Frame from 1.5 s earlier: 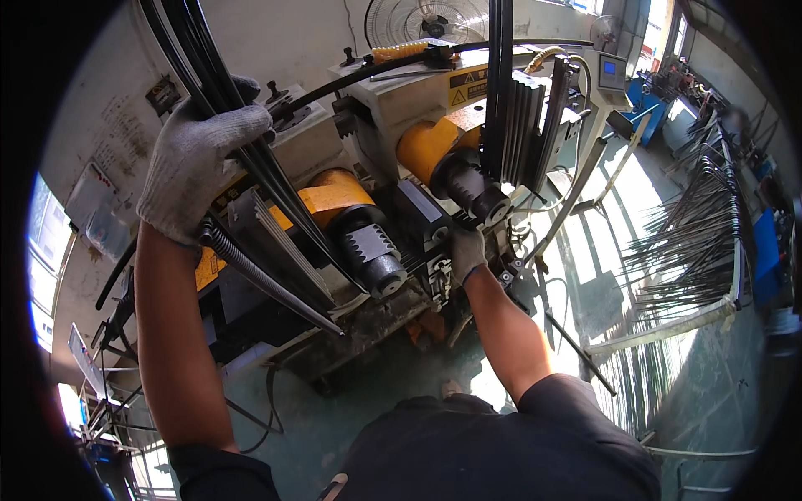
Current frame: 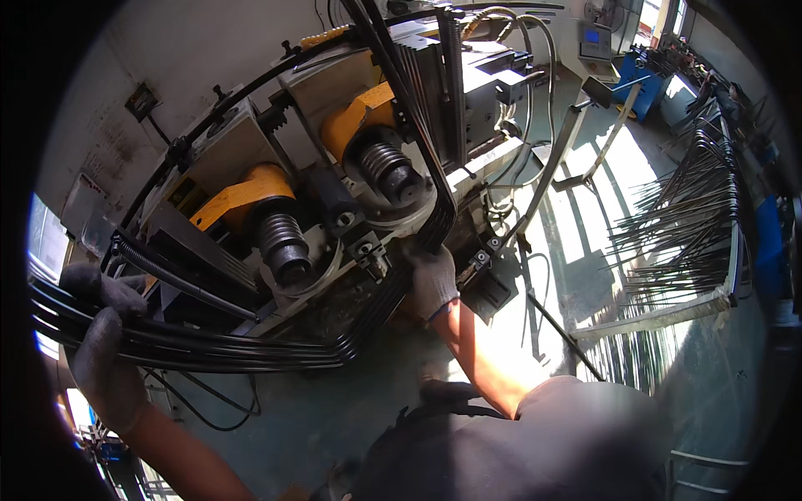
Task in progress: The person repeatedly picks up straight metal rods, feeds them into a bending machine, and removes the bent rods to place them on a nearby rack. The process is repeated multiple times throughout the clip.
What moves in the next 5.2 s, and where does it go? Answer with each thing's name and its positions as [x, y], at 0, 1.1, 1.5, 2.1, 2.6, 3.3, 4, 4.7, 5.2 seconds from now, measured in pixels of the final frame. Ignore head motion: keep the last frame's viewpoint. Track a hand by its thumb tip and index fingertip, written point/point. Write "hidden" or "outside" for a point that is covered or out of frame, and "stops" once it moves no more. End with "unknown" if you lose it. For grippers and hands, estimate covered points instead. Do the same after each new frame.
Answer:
bundle of bent metal rods: [388, 296] [731, 231] hidden hidden hidden hidden hidden hidden hidden
left hand: [110, 310]/[104, 264] [564, 402]/[559, 387] outside outside outside outside outside outside outside
right hand: [407, 243]/[402, 240] [739, 244]/[737, 244] [664, 328]/[668, 325] [430, 477]/[420, 462] outside outside outside [480, 463]/[488, 462] [528, 318]/[524, 305]

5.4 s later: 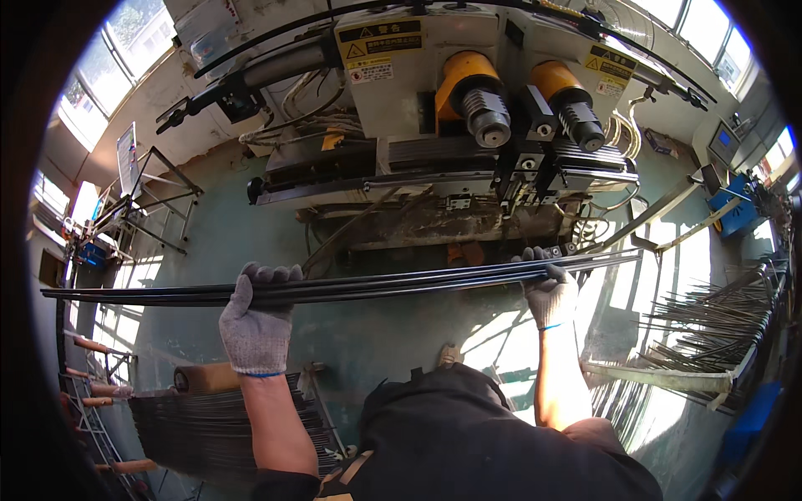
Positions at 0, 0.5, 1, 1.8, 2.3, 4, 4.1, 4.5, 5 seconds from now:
bundle of dark metal rods: [376, 286] [452, 202] [468, 166] [469, 163] [453, 180] [452, 208] [458, 206] stops
left hand: [233, 282]/[243, 269] [223, 212]/[234, 207] [304, 160]/[320, 156] [325, 154]/[341, 152] [312, 161]/[325, 156] [182, 223]/[198, 213] [202, 237]/[219, 231] [322, 213]/[336, 209] [345, 232]/[354, 233]
right hand: [555, 261]/[548, 249] [575, 192]/[573, 187] [558, 152]/[550, 153] [556, 167]/[546, 167] [546, 224]/[537, 226] [470, 262]/[470, 268] [481, 269]/[480, 275] [519, 285]/[518, 285] [491, 216]/[498, 205]

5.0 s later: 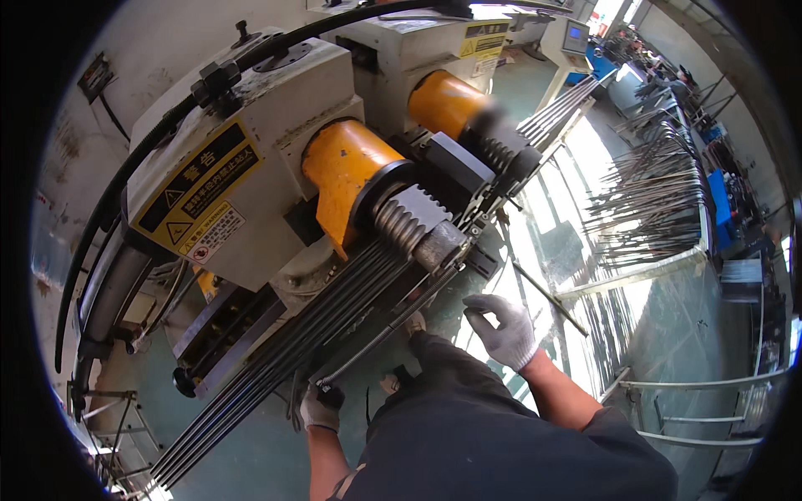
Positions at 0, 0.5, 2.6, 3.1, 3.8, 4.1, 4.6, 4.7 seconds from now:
bundle of dark metal rods: [391, 261] [391, 261] [461, 248] [481, 231] [447, 223] [443, 227] [463, 229] [463, 229]
left hand: [307, 382]/[315, 377] [268, 394]/[277, 390] unknown
right hand: [471, 318]/[470, 303] outside outside [621, 126]/[621, 111] [456, 190]/[449, 174] [455, 188]/[446, 174] [461, 179]/[446, 171] [461, 179]/[446, 172]

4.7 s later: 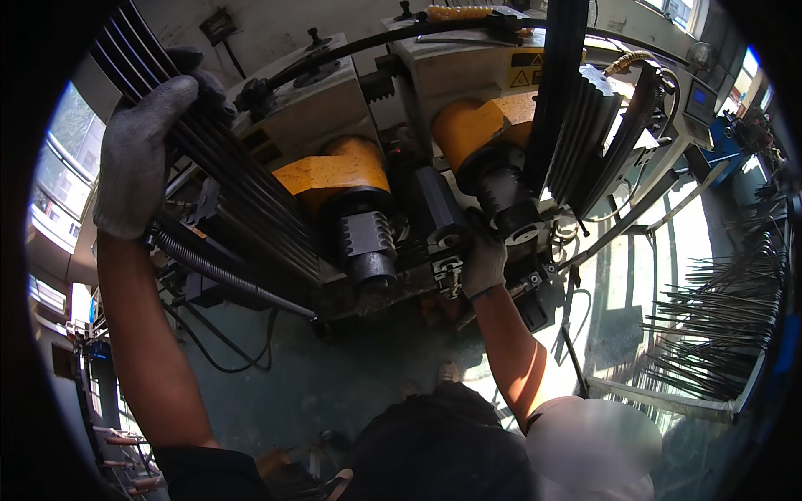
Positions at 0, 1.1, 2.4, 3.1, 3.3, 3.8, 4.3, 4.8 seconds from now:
bundle of dark metal rods: [420, 266] [652, 421] [769, 357] [760, 369] stops
single U-shaped metal rod: hidden hidden hidden [697, 489] outside [655, 499] [710, 476] [709, 476]
left hand: [181, 81]/[209, 91] [323, 413]/[334, 397] [573, 450]/[568, 440] [630, 496]/[638, 475] outside unknown
right hand: [470, 217]/[463, 206] [652, 398]/[643, 400] [758, 376]/[768, 359] [692, 491]/[701, 483] outside [690, 410]/[691, 400] [674, 413]/[665, 411] [671, 411]/[663, 410]

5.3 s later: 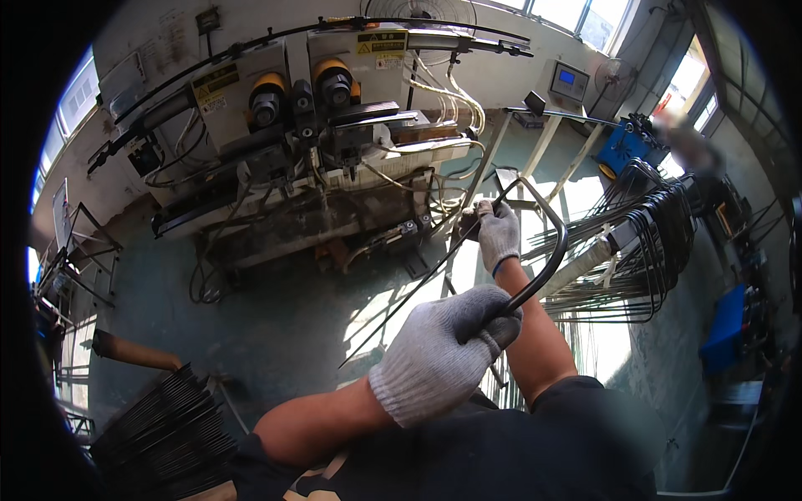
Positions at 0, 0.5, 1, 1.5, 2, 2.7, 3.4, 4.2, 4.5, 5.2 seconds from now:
bundle of dark metal rods: [637, 225] [637, 225] [654, 227] [666, 212] [670, 200] hidden hidden hidden hidden hidden
single U-shaped metal rod: [546, 210] [501, 226] [548, 209] [562, 195] [533, 220] [398, 313] outside hidden hidden hidden
left hand: [506, 325]/[512, 320] [459, 293]/[451, 300] [523, 251]/[519, 257] [551, 226]/[547, 231] [516, 251]/[515, 250] [419, 351]/[413, 350] outside unknown
right hand: [483, 200]/[478, 203] [585, 249]/[591, 247] [645, 219]/[656, 219] [659, 208]/[669, 202] [667, 200]/[669, 203] [512, 215]/[506, 204] [331, 478]/[326, 482] outside unknown

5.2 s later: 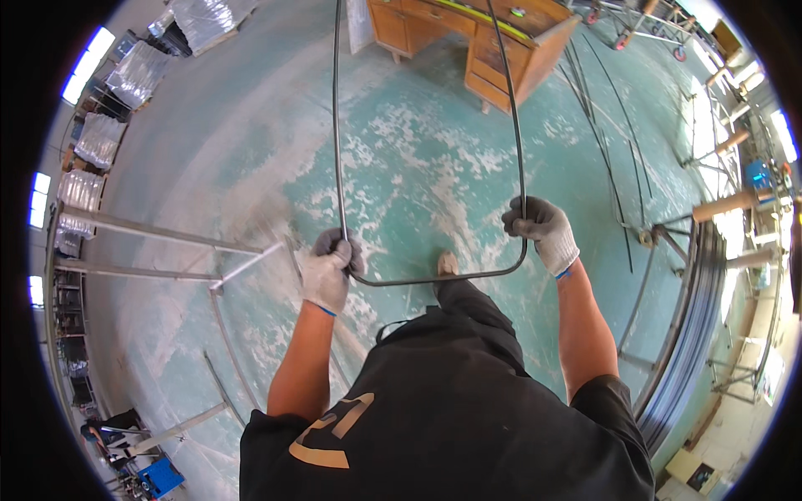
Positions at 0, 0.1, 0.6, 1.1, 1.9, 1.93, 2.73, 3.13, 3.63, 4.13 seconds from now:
single U-shaped metal rod: [441, 278] [424, 233] [368, 80] [358, 28] outside outside outside stops
left hand: [343, 241]/[346, 234] [332, 205]/[334, 200] [312, 91]/[311, 88] [315, 34]/[314, 37] outside outside outside stops
right hand: [515, 223]/[510, 206] [496, 180]/[491, 166] [413, 44]/[411, 39] [391, 7]/[390, 5] outside outside outside stops

